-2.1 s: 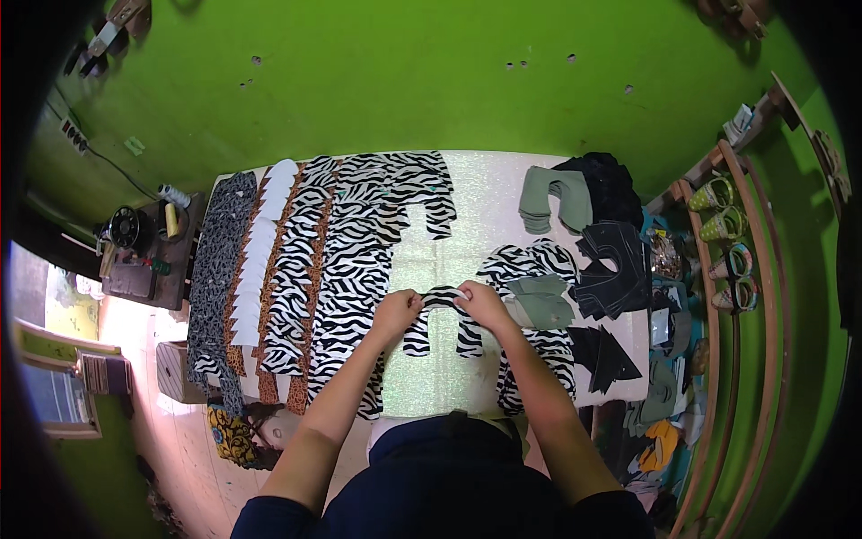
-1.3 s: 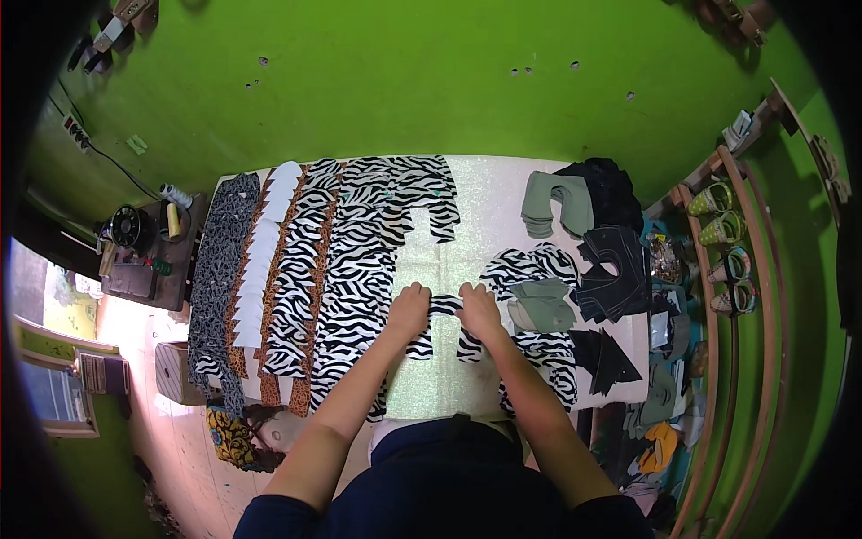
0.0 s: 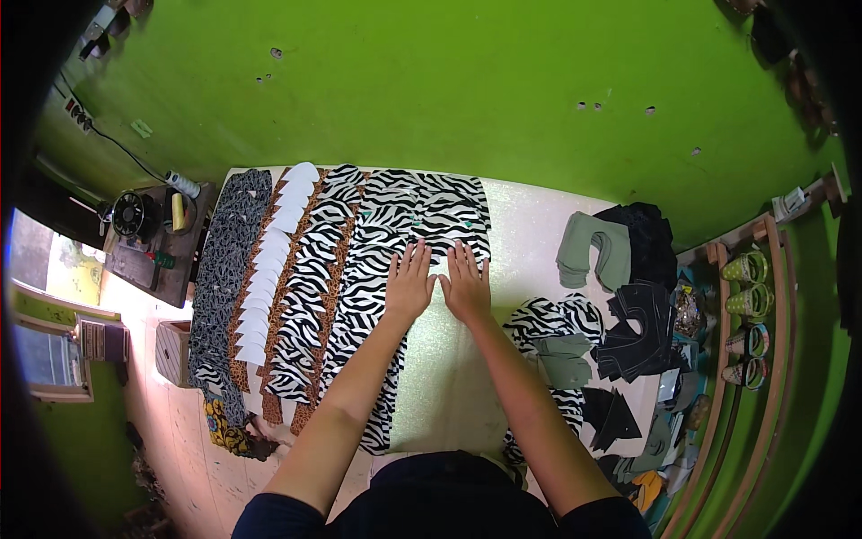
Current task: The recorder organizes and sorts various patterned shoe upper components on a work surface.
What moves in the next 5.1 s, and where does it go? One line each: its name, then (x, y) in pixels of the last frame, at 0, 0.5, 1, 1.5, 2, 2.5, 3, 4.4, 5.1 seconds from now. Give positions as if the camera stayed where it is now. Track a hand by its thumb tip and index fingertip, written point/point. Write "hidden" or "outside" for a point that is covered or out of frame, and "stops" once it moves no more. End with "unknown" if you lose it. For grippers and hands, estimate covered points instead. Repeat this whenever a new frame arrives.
zebra-print U-shaped shoe upper: hidden (563, 397) (549, 390) (543, 385) (542, 392) (473, 360) (464, 354) (473, 347) (466, 357)
left hand: (434, 276)/(428, 248) (511, 389)/(516, 372) (533, 406)/(539, 385) (530, 396)/(528, 378) (530, 394)/(529, 370) (467, 363)/(457, 342) (462, 362)/(452, 337) (458, 339)/(455, 334) (448, 354)/(444, 343)
right hand: (441, 275)/(451, 249) (519, 387)/(519, 377) (551, 407)/(548, 392) (544, 394)/(548, 379) (545, 393)/(547, 375) (480, 362)/(483, 347) (471, 357)/(475, 342) (485, 343)/(486, 328) (480, 357)/(482, 339)

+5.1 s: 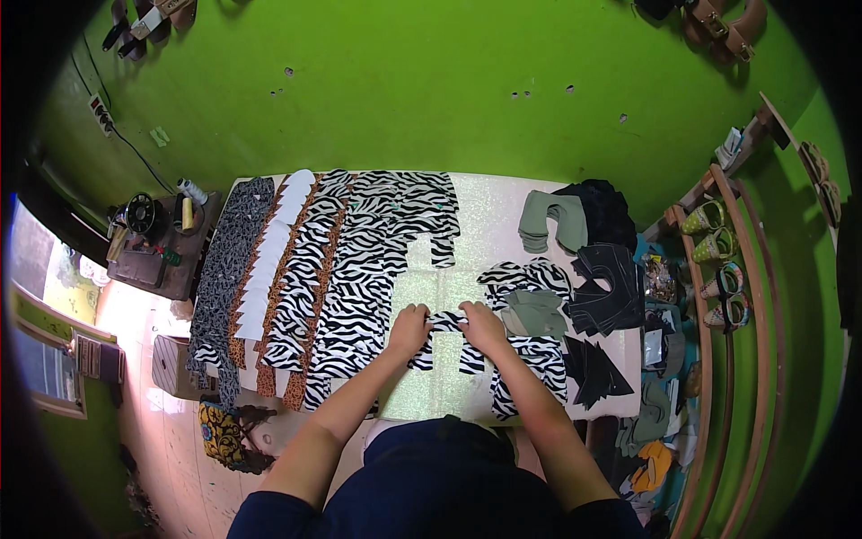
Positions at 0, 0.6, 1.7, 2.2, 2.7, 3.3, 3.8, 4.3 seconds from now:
zebra-print U-shaped shoe upper: (446, 321) (446, 327) (416, 235) stops
zebra-print U-shaped shoe upper: (533, 349) (533, 349) (533, 349) (533, 349) (530, 351) (519, 355) (445, 308) (448, 306)
left hand: (431, 325)/(426, 315) (423, 325)/(422, 316) (391, 248)/(386, 229) (472, 323)/(469, 315) (520, 373)/(514, 355) (507, 357)/(499, 336) (439, 316)/(426, 293) (434, 316)/(425, 300)
right hand: (461, 326)/(461, 310) (462, 334)/(470, 322) (444, 250)/(446, 241) (484, 320)/(483, 314) (534, 369)/(535, 356) (528, 354)/(528, 340) (459, 310)/(457, 300) (467, 302)/(466, 290)

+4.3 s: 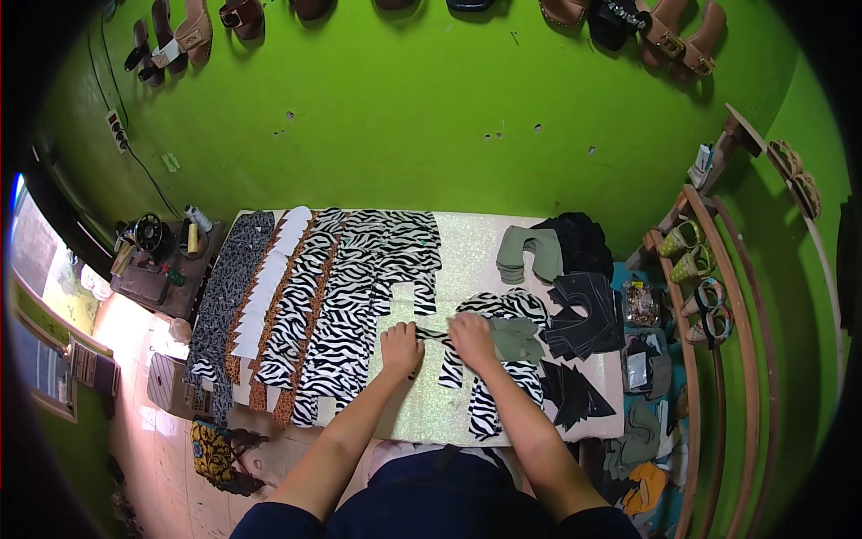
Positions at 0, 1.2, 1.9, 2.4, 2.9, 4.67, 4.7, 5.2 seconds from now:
zebra-print U-shaped shoe upper: (432, 333) (476, 316) (436, 331) (434, 337) (426, 338) (405, 289) stops
left hand: (421, 343)/(412, 328) (466, 329)/(470, 317) (422, 335)/(412, 336) (421, 343)/(409, 343) (419, 344)/(403, 327) (383, 301)/(384, 290) (383, 302)/(384, 290) (456, 354)/(455, 348)
right hand: (451, 330)/(450, 319) (486, 324)/(487, 324) (450, 335)/(454, 327) (448, 346)/(452, 339) (445, 352)/(431, 334) (426, 297)/(426, 286) (426, 297)/(426, 286) (459, 348)/(455, 339)

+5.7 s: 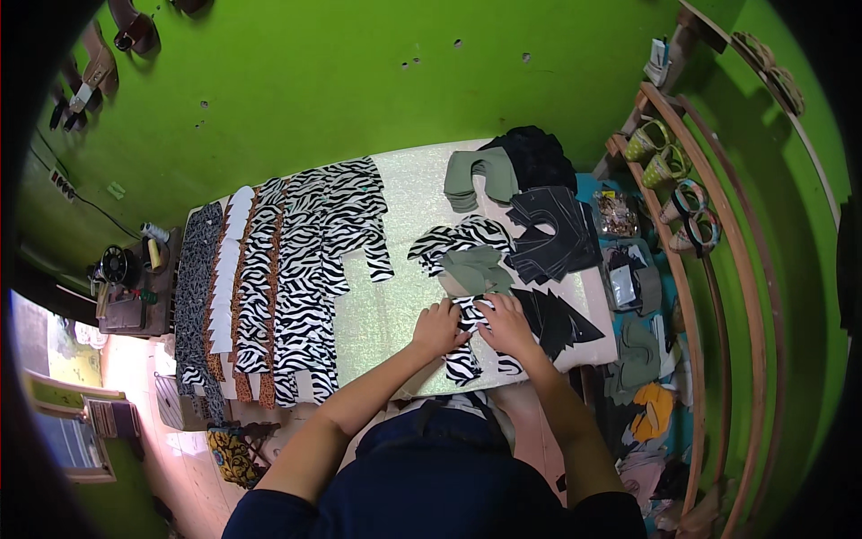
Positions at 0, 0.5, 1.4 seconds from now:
zebra-print U-shaped shoe upper: (470, 311) (473, 319) (377, 307)
left hand: (467, 338)/(457, 312) (468, 342)/(458, 313) (382, 315)/(366, 282)
right hand: (482, 324)/(479, 304) (487, 331)/(485, 314) (402, 305)/(395, 282)

